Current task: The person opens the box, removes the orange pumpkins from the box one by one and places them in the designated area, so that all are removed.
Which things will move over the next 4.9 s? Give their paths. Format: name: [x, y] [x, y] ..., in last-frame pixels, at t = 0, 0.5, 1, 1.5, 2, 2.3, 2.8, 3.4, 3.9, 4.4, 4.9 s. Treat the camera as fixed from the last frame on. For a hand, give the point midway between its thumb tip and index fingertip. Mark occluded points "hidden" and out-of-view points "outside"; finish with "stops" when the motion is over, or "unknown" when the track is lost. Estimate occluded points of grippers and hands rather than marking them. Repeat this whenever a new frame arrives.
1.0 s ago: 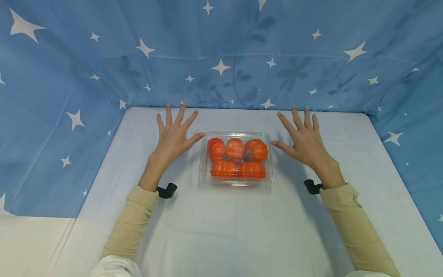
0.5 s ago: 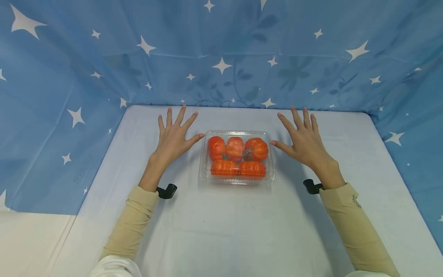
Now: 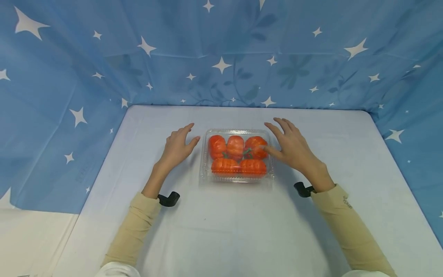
left hand: [200, 131] [204, 140] [205, 148] [205, 151] [205, 153] [205, 154] stops
right hand: [268, 136] [246, 150] [234, 158] [224, 168] [220, 170] [220, 170] [220, 167] [221, 168] [227, 168] [237, 169] [249, 170]

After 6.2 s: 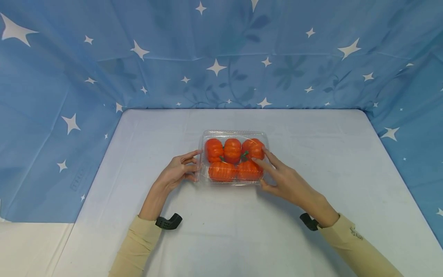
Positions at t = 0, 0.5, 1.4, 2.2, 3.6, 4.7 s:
clear plastic clamshell box: [235, 158] [234, 158] [235, 156] [233, 149] [232, 149] [230, 152]
right hand: [262, 172] [264, 171] [272, 143] [273, 118] [266, 115] [262, 127]

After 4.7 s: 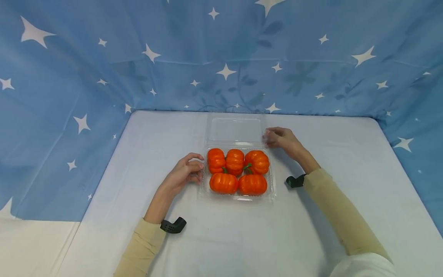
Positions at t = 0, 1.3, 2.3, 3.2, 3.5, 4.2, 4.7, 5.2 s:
small orange pumpkin: [257, 162] [259, 163] [258, 164] [263, 160] [263, 158] [269, 150] [279, 143] [287, 139]
right hand: [270, 132] [266, 162] [261, 165] [267, 160] [270, 157] [278, 150] [289, 144] [296, 140]

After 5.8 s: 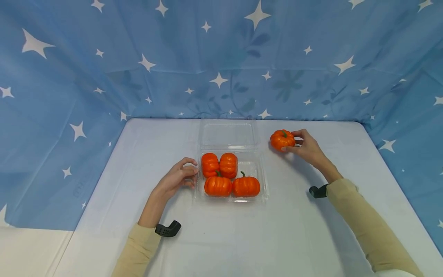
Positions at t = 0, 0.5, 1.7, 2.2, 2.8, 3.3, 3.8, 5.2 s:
right hand: [292, 141] [292, 141] [291, 149] [276, 155] [252, 171] [247, 178] [245, 183] [249, 184]

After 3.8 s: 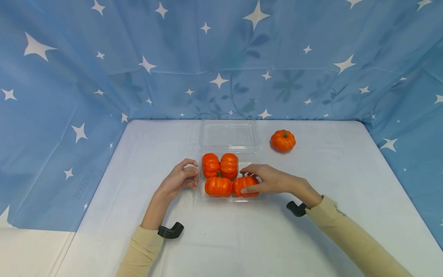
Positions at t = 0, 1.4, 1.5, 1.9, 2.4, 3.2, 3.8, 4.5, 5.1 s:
small orange pumpkin: [246, 187] [248, 181] [248, 181] [250, 177] [253, 170] [270, 153] [276, 150] [273, 152] [270, 149]
right hand: [245, 183] [249, 184] [250, 183] [252, 180] [255, 172] [275, 153] [281, 150] [277, 153] [274, 151]

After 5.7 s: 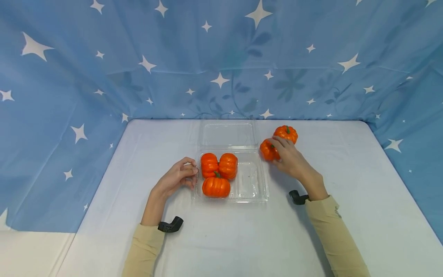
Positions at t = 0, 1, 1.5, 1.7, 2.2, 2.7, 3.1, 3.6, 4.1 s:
small orange pumpkin: [228, 165] [228, 165] [227, 166] [227, 166] [232, 169] [238, 173] [238, 173] [241, 170] [250, 167]
right hand: [275, 151] [243, 153] [226, 161] [225, 164] [233, 166] [241, 172] [242, 172] [245, 170] [255, 167]

